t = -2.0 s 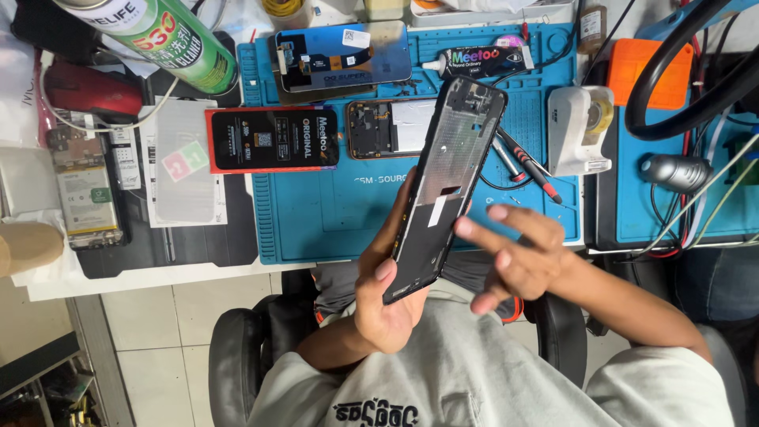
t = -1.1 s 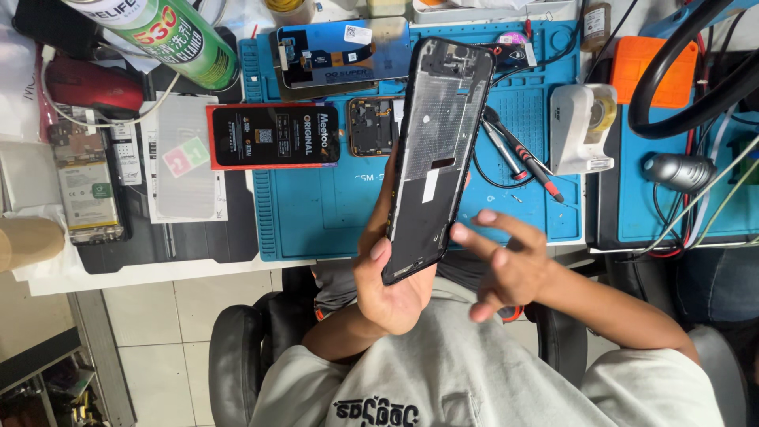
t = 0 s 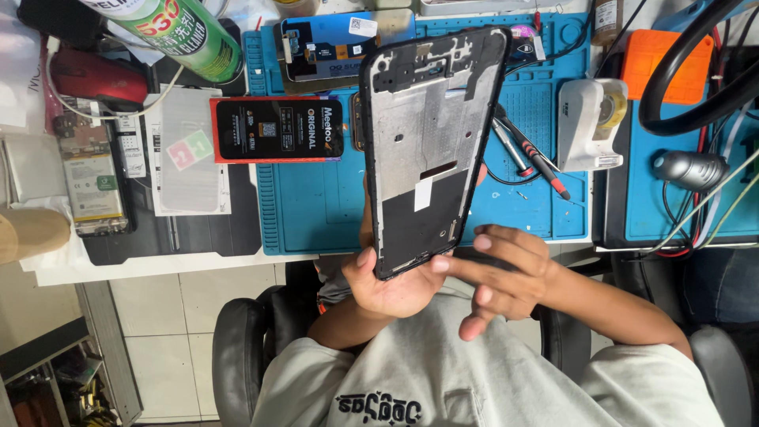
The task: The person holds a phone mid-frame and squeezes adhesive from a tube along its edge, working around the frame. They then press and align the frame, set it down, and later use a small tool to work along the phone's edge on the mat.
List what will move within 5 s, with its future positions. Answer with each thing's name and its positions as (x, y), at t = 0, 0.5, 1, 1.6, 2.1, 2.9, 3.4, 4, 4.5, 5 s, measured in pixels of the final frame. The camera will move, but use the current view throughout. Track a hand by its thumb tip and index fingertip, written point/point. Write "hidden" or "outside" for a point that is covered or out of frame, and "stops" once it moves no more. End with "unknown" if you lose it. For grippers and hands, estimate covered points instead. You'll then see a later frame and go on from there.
black phone mid-frame: (429, 154) (452, 178) (414, 191) (395, 188) (440, 162) (501, 123) (528, 130) (503, 153) (476, 155) (460, 140)
left hand: (359, 245)/(404, 158) (370, 282)/(406, 173) (356, 259)/(391, 176) (340, 253)/(382, 179) (366, 252)/(405, 149) (416, 239)/(444, 113) (419, 246)/(463, 118) (407, 253)/(450, 144) (383, 255)/(439, 150) (368, 240)/(420, 139)
right hand: (467, 335)/(484, 274) (481, 370)/(504, 311) (447, 339)/(452, 296) (436, 328)/(439, 280) (494, 333)/(523, 279) (593, 135)/(669, 133) (636, 103)/(628, 91) (555, 198)/(512, 204) (546, 134)/(526, 142) (574, 80)/(599, 28)

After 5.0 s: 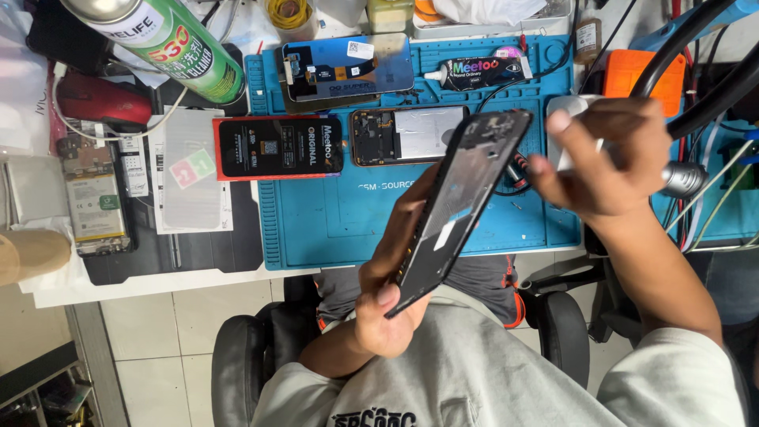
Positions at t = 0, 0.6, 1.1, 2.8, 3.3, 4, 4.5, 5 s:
black phone mid-frame: (458, 211) (402, 203) (427, 211) (439, 219) (461, 216) (449, 212) stops
black Meetoo adhesive tube: (484, 70) (484, 70) (484, 70) (484, 70) (519, 92) (567, 121) (598, 142) (717, 243)
small white tube cap: (432, 76) (432, 76) (432, 76) (432, 76) (471, 97) (506, 116) (501, 121) (494, 107)
left hand: (387, 281)/(427, 205) (367, 194)/(405, 179) (429, 221)/(426, 183) (430, 252)/(437, 186) (444, 252)/(460, 201) (475, 184)/(474, 146) (507, 136)/(501, 104) (546, 135)/(512, 168)
right hand: (538, 147)/(554, 117) (646, 99)/(630, 109) (600, 105)/(616, 111) (520, 106)/(551, 71) unknown

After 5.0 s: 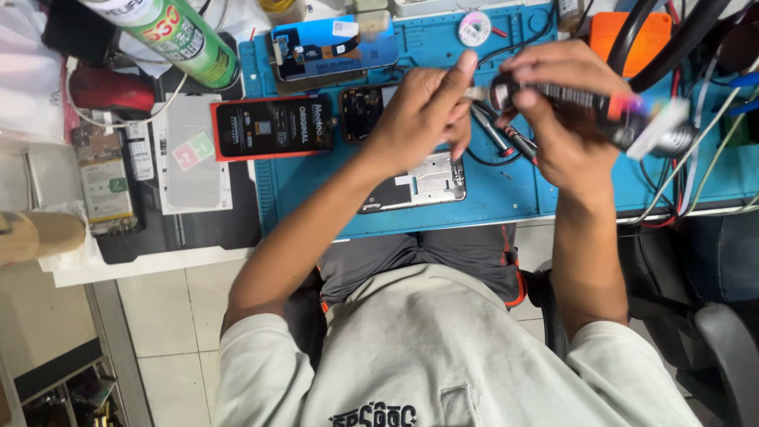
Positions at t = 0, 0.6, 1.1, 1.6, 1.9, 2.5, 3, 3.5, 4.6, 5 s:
black phone mid-frame: (407, 183) (407, 183) (413, 181) (486, 156) (489, 164) (488, 158) (494, 161) (489, 162) (476, 159) (458, 165)
black Meetoo adhesive tube: (584, 110) (665, 137) (617, 178) (549, 266) (521, 274) (533, 259) (511, 269) (510, 273) (507, 241) (517, 246)
left hand: (470, 64)/(445, 111) (428, 166)/(420, 88) (409, 206)/(391, 116) (414, 96)/(491, 59) (412, 104)/(490, 76) (421, 103)/(493, 72) (426, 112)/(507, 74) (422, 112)/(502, 78) (414, 120)/(490, 74) (388, 160)/(455, 107)
right hand: (525, 90)/(537, 70) (611, 127)/(624, 115) (572, 173)/(575, 155) (496, 231)/(515, 226) (467, 238)/(485, 229) (476, 234)/(492, 221) (473, 242)/(488, 225) (466, 241)/(488, 232) (457, 218)/(474, 203) (465, 227)/(478, 215)

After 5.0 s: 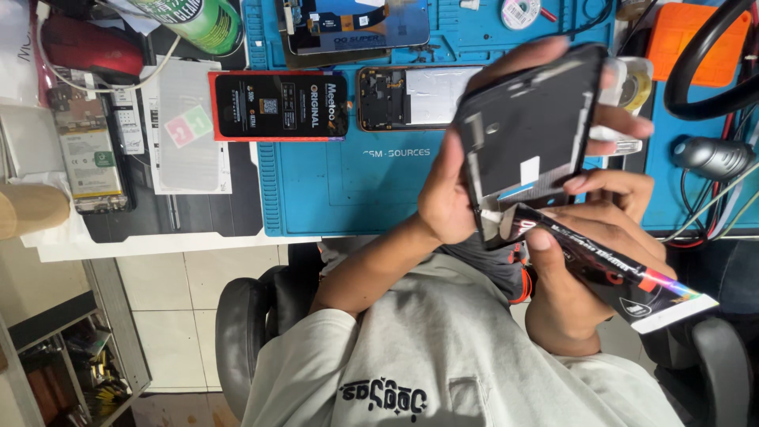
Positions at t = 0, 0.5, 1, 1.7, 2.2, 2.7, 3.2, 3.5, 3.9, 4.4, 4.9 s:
black phone mid-frame: (531, 147) (458, 212) (441, 237) (426, 241) (429, 207) (410, 218) stops
black Meetoo adhesive tube: (605, 266) (574, 264) (551, 264) (549, 263) (603, 241) (559, 259) (554, 295) (547, 312) (581, 346) (635, 286) (551, 223)
left hand: (436, 133)/(534, 64) (372, 227)/(446, 170) (353, 278)/(426, 202) (315, 268)/(387, 192) (421, 247)/(371, 183) (407, 248)/(403, 216) (433, 279)/(438, 270) (425, 282)/(415, 278) (415, 248)/(399, 241) (318, 193)/(297, 179) (380, 244)/(366, 171)
right hand: (523, 227)/(542, 213) (526, 245)/(541, 225) (503, 256)/(520, 236) (512, 252)/(521, 235) (583, 242)/(570, 224) (524, 255)/(536, 226) (491, 273)/(508, 258) (476, 283)/(490, 271) (537, 327)/(543, 306) (582, 277)/(608, 249) (524, 214)/(521, 201)

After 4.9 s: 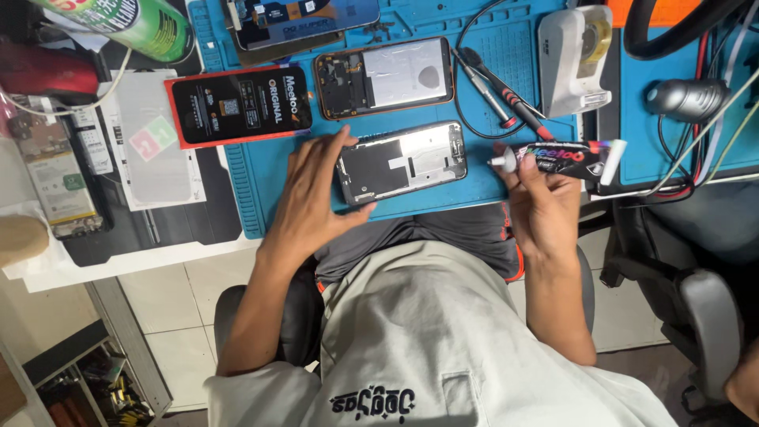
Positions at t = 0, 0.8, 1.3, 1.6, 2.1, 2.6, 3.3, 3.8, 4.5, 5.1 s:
black phone mid-frame: (401, 163) (335, 101) hidden hidden (315, 6) hidden (319, 42) (301, 82) (282, 123) (274, 148)
black Meetoo adhesive tube: (560, 160) (598, 248) (597, 245) (602, 240) (573, 253) (563, 234) (555, 236) (546, 241) (532, 249) (528, 254)
left hand: (375, 212)/(345, 127) (249, 253)/(301, 107) (247, 257)/(285, 129) (246, 237)/(293, 112) (244, 197)/(307, 58) (258, 202)/(332, 58) (280, 211)/(362, 95) (267, 225)/(354, 109) (258, 233)/(337, 122) (259, 240)/(338, 133)
right hand: (528, 155)/(524, 142) (560, 244)/(567, 211) (526, 205)/(556, 204) (518, 205)/(550, 199) (492, 204)/(521, 190) (476, 176)/(499, 182) (494, 154)/(492, 185) (472, 177)/(486, 190) (473, 178)/(473, 200) (473, 178)/(471, 203)

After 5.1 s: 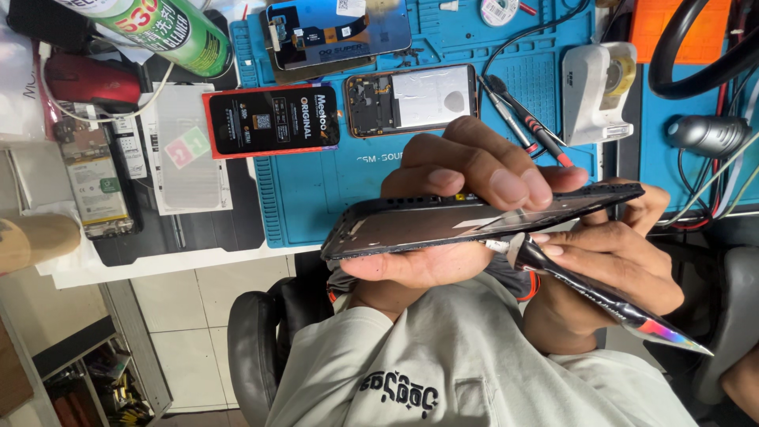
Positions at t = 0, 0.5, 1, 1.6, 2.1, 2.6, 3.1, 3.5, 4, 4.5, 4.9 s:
black phone mid-frame: (479, 222) (472, 221) (466, 211) (462, 208) (458, 205) (452, 190) stops
black Meetoo adhesive tube: (605, 297) (596, 294) (595, 287) (599, 283) (595, 280) (603, 273) (602, 275) (609, 276) (622, 268) (614, 272) (620, 271)
left hand: (338, 267)/(451, 178) (333, 263)/(445, 178) (331, 259)/(444, 167) (329, 254)/(438, 161) (327, 255)/(429, 155) (324, 246)/(421, 139) (321, 247)/(415, 137) (322, 245)/(416, 130) (319, 244)/(410, 133) (317, 245)/(410, 142) (324, 246)/(415, 144)
right hand: (547, 216)/(542, 240) (527, 228)/(539, 243) (530, 222)/(539, 239) (534, 222)/(542, 236) (523, 225)/(541, 230) (529, 223)/(551, 227) (534, 225)/(555, 225) (540, 225)/(559, 226) (540, 229)/(566, 224) (540, 225)/(564, 224) (544, 219)/(568, 222)

